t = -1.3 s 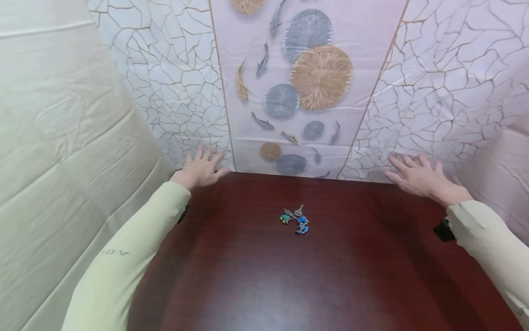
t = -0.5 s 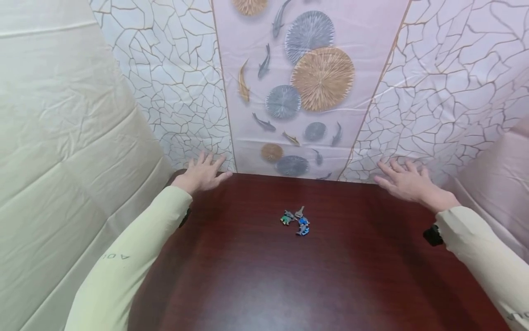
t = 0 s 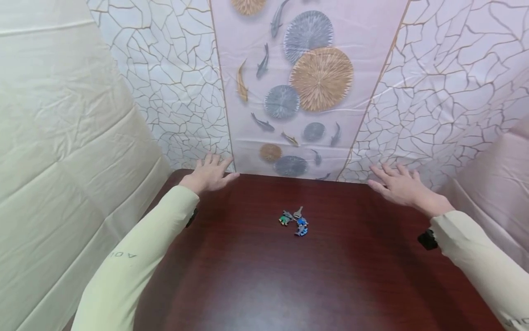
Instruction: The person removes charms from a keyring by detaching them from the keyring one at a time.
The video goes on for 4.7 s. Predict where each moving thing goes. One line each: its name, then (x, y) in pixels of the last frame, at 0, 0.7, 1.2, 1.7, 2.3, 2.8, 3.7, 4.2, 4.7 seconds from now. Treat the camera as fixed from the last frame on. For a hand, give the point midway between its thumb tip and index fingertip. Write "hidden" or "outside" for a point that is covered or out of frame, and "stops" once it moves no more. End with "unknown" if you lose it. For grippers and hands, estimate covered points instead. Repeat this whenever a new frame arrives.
left hand: (241, 165) (250, 167) (261, 175) (270, 181) (281, 189) (292, 200) (296, 215) stops
right hand: (372, 172) (360, 176) (347, 184) (341, 187) (330, 192) (322, 198) (307, 210) (304, 217) (302, 220)

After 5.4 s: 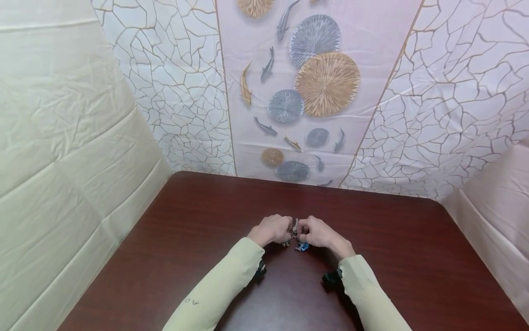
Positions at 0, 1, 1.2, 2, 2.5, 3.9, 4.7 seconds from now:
keyring with a key and blue and green charms: (297, 237) (294, 244) (294, 244) (295, 241) (294, 236) (302, 231) (304, 228)
left hand: (293, 232) (293, 234) (295, 231) (298, 226) (299, 221) (305, 220) (307, 216)
right hand: (304, 236) (302, 237) (302, 234) (303, 230) (302, 223) (311, 215) (312, 218)

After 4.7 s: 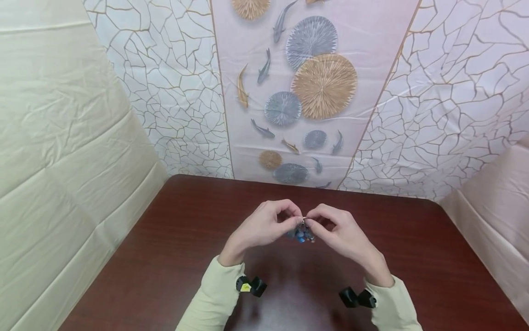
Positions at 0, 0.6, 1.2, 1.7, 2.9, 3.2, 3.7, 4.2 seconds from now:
keyring with a key and blue and green charms: (303, 233) (306, 230) (308, 237) (312, 234) stops
left hand: (305, 220) (305, 222) (309, 222) (312, 225) (318, 229) (317, 229) (313, 225) (315, 225)
right hand: (311, 221) (315, 218) (316, 219) (321, 218) (322, 220) (321, 220) stops

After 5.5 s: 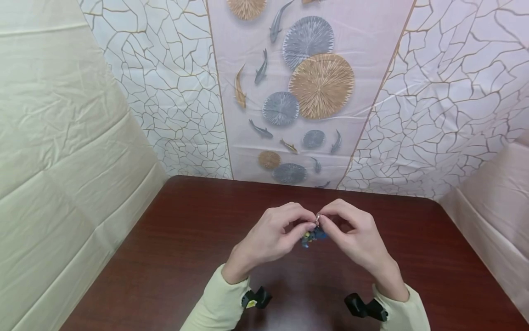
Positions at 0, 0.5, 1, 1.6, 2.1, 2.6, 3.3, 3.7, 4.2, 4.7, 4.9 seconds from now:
keyring with a key and blue and green charms: (314, 234) (315, 233) (313, 230) (312, 234) (311, 230) (310, 229) (308, 223) stops
left hand: (320, 224) (321, 224) (312, 220) (315, 224) (314, 221) (317, 220) (315, 215) (314, 214) (314, 212) stops

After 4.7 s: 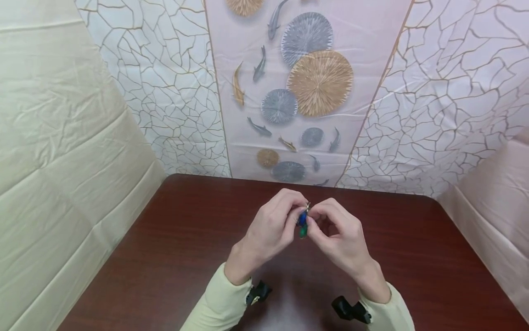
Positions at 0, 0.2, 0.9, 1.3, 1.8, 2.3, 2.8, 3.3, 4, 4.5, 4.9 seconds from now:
keyring with a key and blue and green charms: (304, 222) (304, 223) (299, 227) (299, 232) (298, 236) (293, 230) (291, 232) (296, 231) (303, 225) (303, 230) (302, 233)
left hand: (311, 206) (310, 208) (308, 209) (306, 214) (307, 217) (303, 213) (300, 214) (306, 215) (310, 209) (311, 212) (311, 215)
right hand: (314, 219) (312, 220) (308, 221) (308, 226) (308, 230) (304, 223) (305, 229) (310, 227) (316, 214) stops

